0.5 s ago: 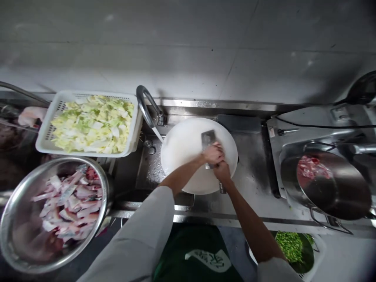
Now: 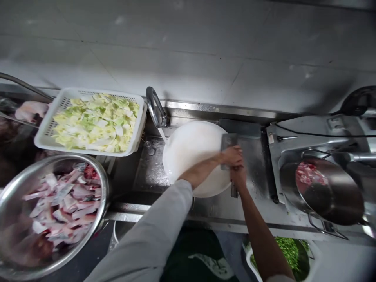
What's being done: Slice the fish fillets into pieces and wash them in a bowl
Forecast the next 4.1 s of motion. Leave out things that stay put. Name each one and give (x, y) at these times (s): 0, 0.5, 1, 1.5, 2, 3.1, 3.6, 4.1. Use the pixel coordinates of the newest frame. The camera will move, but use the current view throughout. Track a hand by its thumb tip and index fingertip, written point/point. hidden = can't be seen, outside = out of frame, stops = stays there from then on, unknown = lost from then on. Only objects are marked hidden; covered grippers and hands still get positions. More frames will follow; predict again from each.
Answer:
steel cleaver: (230, 153) (181, 146) (241, 170) (149, 179) (174, 146) (179, 151) (229, 186) (253, 194)
left hand: (237, 161)/(232, 163) (193, 152)/(189, 157) (253, 181)/(247, 181) (166, 177)/(166, 182) (173, 157)/(173, 147) (160, 135)/(160, 137) unknown
right hand: (228, 165)/(223, 165) (188, 161)/(187, 161) (239, 183)/(233, 186) (164, 187)/(166, 187) (183, 157)/(183, 154) (191, 169)/(194, 164) (233, 223)/(236, 224) (249, 220)/(251, 225)

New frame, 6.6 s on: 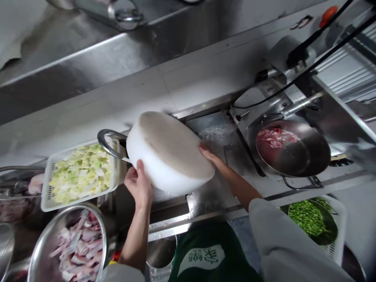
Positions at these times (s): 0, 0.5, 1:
round white cutting board: (169, 154) (197, 146) (190, 147)
left hand: (140, 160)/(143, 165) (200, 150)/(177, 137) (190, 175)/(183, 176)

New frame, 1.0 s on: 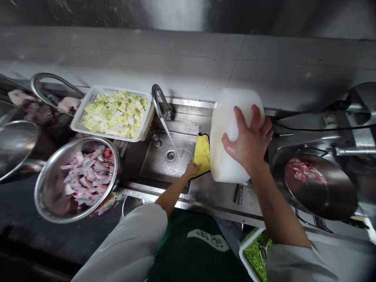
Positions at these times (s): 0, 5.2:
round white cutting board: (236, 136) (259, 159)
yellow cloth: (202, 155) (167, 133)
left hand: (203, 163)/(194, 161) (168, 139)/(166, 137)
right hand: (222, 135)/(235, 108) (168, 133)/(169, 133)

